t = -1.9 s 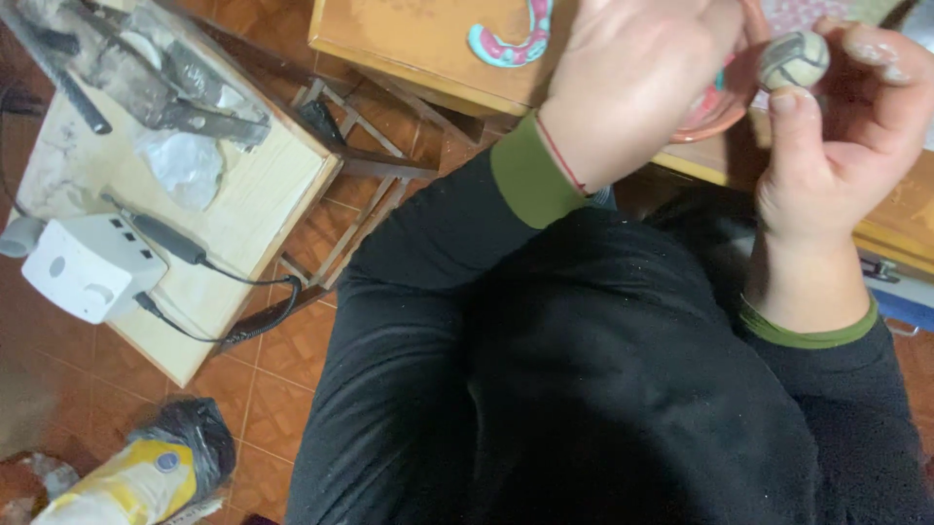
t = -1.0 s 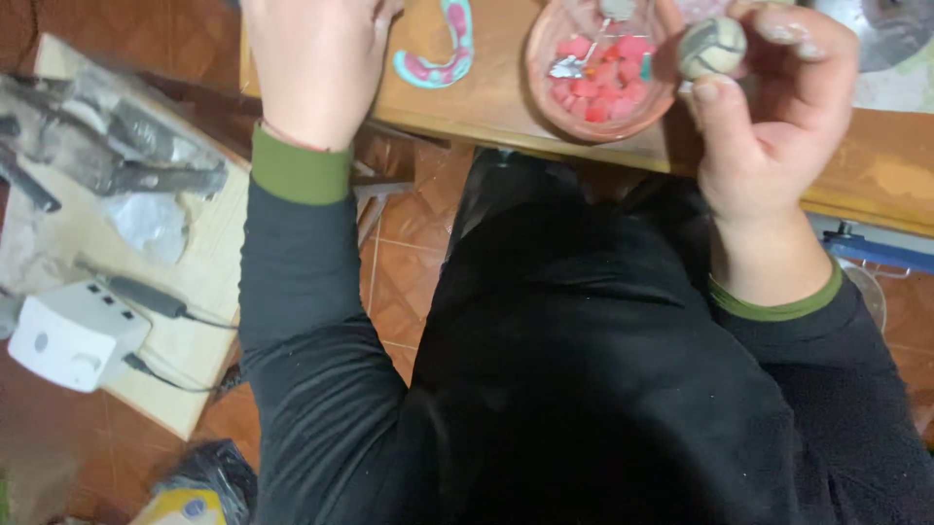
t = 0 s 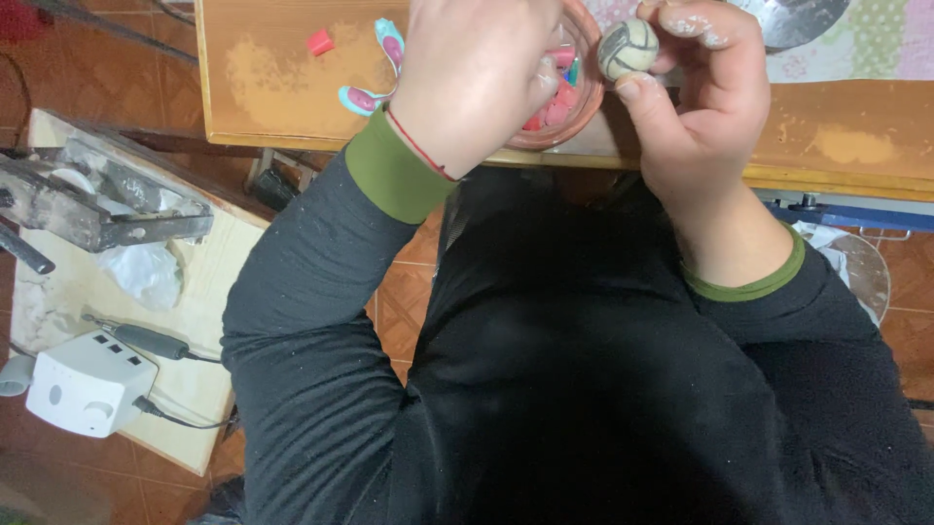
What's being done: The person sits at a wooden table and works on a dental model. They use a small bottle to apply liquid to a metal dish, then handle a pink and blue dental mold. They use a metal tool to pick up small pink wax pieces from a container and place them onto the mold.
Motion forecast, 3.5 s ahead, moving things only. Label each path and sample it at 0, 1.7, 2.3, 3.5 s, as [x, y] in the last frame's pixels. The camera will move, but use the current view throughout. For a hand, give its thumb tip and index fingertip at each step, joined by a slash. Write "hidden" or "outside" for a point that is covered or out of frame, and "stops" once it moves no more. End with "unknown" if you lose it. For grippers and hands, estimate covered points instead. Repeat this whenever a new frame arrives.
small grey-striped ball: [628, 50] [641, 53] [635, 73] [626, 60]
left hand: [539, 66]/[545, 33] [317, 100]/[288, 90] [404, 131]/[391, 108] [500, 111]/[507, 99]
right hand: [621, 74]/[671, 35] [641, 82]/[686, 28] [637, 101]/[685, 57] [623, 88]/[674, 48]

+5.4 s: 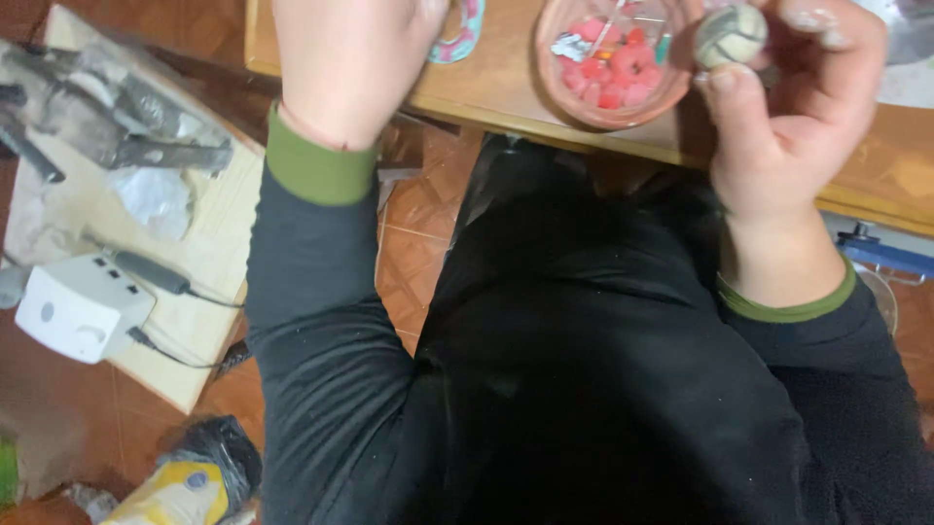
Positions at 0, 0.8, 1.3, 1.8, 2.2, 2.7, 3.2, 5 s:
small grey-striped ball: [730, 36] [720, 42] [719, 43] [719, 36] [719, 34] [722, 31] [720, 32] [683, 21]
right hand: [726, 76]/[792, 30] [711, 73]/[781, 35] [708, 70]/[778, 36] [707, 67]/[779, 32] [710, 64]/[777, 31] [713, 62]/[781, 27] [714, 57]/[780, 28] [719, 49]/[735, 25]

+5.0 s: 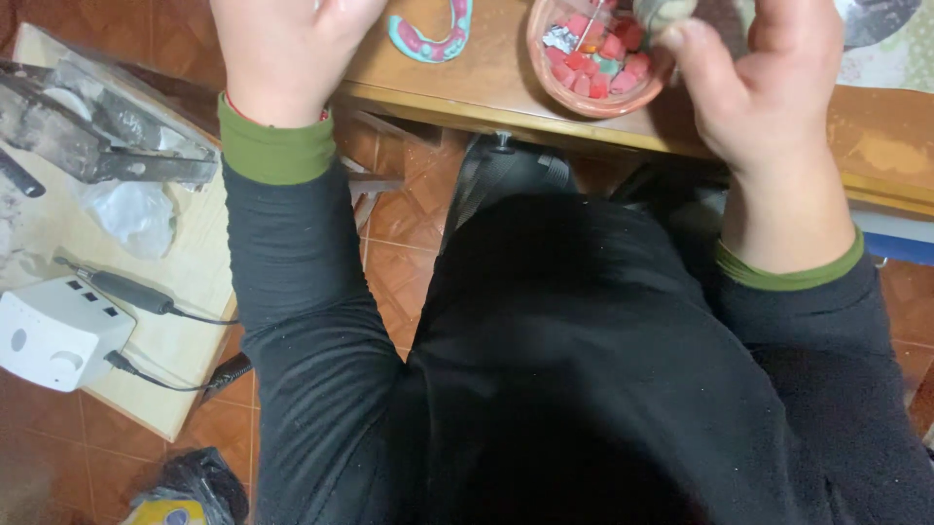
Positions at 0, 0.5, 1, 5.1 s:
small grey-striped ball: [664, 9] [630, 44] [627, 47] hidden
right hand: [700, 33]/[714, 10] [684, 76]/[679, 67] [591, 128]/[599, 93] unknown

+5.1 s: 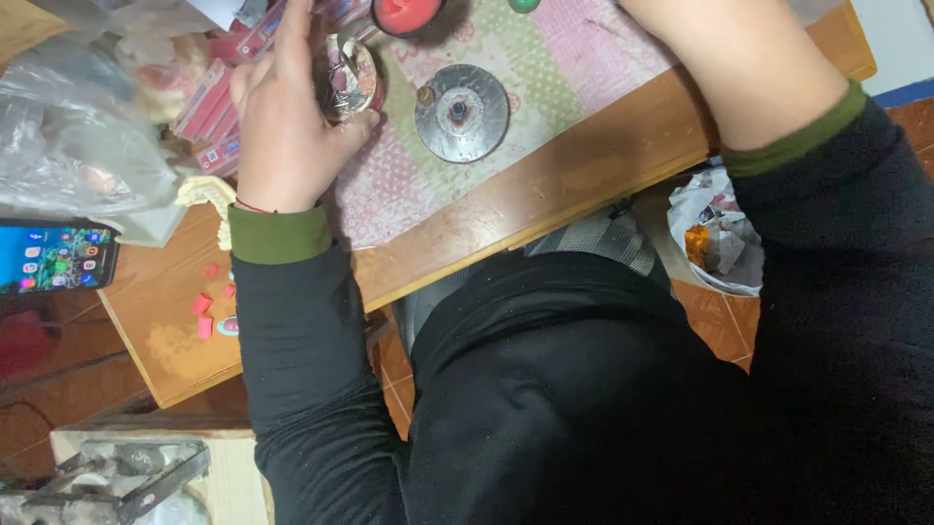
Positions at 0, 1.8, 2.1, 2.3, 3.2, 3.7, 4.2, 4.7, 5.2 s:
small reddish-pink wax piece: [229, 290] [229, 290] [229, 290] [229, 290] hidden hidden hidden [326, 248] [397, 146]
metal wax spatula: hidden hidden hidden hidden [619, 63] [601, 94] [595, 142] [616, 156] [579, 155]
left hand: [366, 126]/[295, 2] [371, 135]/outside [371, 136]/outside [371, 135]/outside [307, 204]/[259, 135] [165, 353]/[158, 371] [240, 295]/[233, 295] [337, 247]/[315, 234] [409, 160]/[398, 125]

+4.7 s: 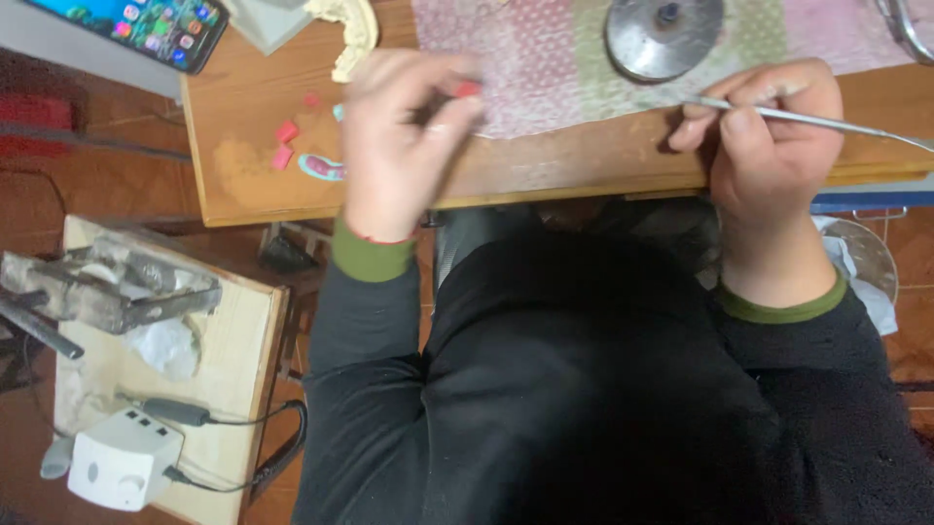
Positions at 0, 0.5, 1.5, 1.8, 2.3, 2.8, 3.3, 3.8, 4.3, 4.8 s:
small reddish-pink wax piece: [467, 89] [577, 11] [596, 54] [591, 53] outside outside outside outside outside [625, 41]
metal wax spatula: [803, 118] [780, 96] [727, 110] [727, 103] [801, 56] [816, 44] [820, 49] [813, 56] [811, 40] [775, 64]
left hand: [471, 97]/[459, 70] [578, 36]/outside [600, 69]/[595, 41] [596, 67]/[591, 42] [584, 39]/outside [590, 19]/[564, 33] [596, 14]/[568, 34] [596, 16]/[565, 35] [601, 28]/[573, 35] [619, 79]/outside
right hand: [742, 100]/[749, 102] [743, 75]/[716, 68] [685, 88]/[664, 88] [678, 81]/[658, 83] [759, 45]/[754, 23] [793, 27]/[770, 11] [802, 33]/[780, 21] [781, 57]/[772, 38] [812, 28]/[779, 26] [790, 54]/[738, 56]

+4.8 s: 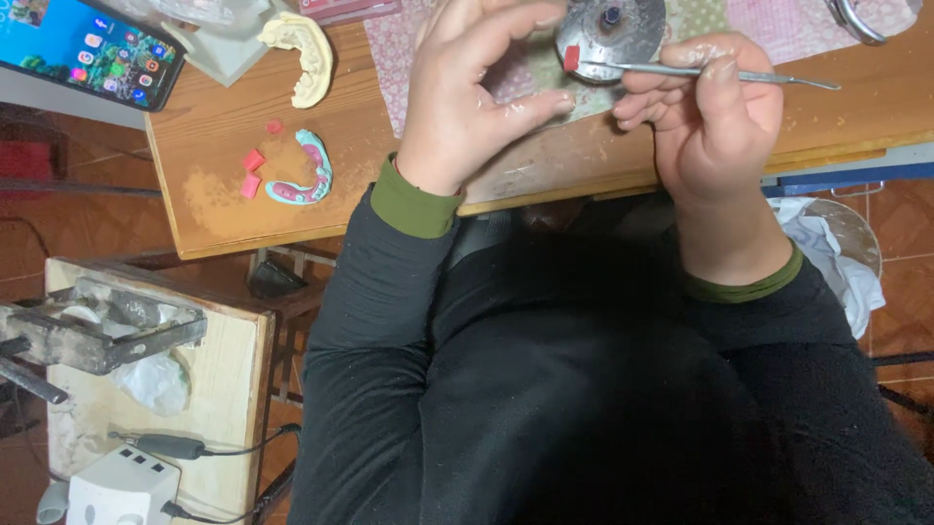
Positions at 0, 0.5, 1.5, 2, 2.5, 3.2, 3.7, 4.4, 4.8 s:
small reddish-pink wax piece: [571, 57] [563, 78] outside [575, 59] [566, 81] [535, 53] [527, 98] hidden hidden
metal wax spatula: [708, 73] [700, 84] [758, 44] [718, 82] [705, 92] [732, 76] [753, 64] hidden hidden
left hand: [562, 97]/[544, 20] [567, 115]/[556, 45] [545, 69]/outside [566, 95]/outside [566, 114]/[568, 61] [538, 70]/[533, 37] [525, 115]/[519, 83] [335, 250]/[331, 240] [302, 263]/[296, 258]
right hand: [726, 59]/[679, 64] [714, 74]/[671, 81] [769, 33]/[743, 23] [726, 69]/[686, 75] [712, 89]/[675, 92] [767, 33]/[777, 30] [584, 124]/[576, 100] [318, 252]/[295, 257] [291, 279]/[257, 272]

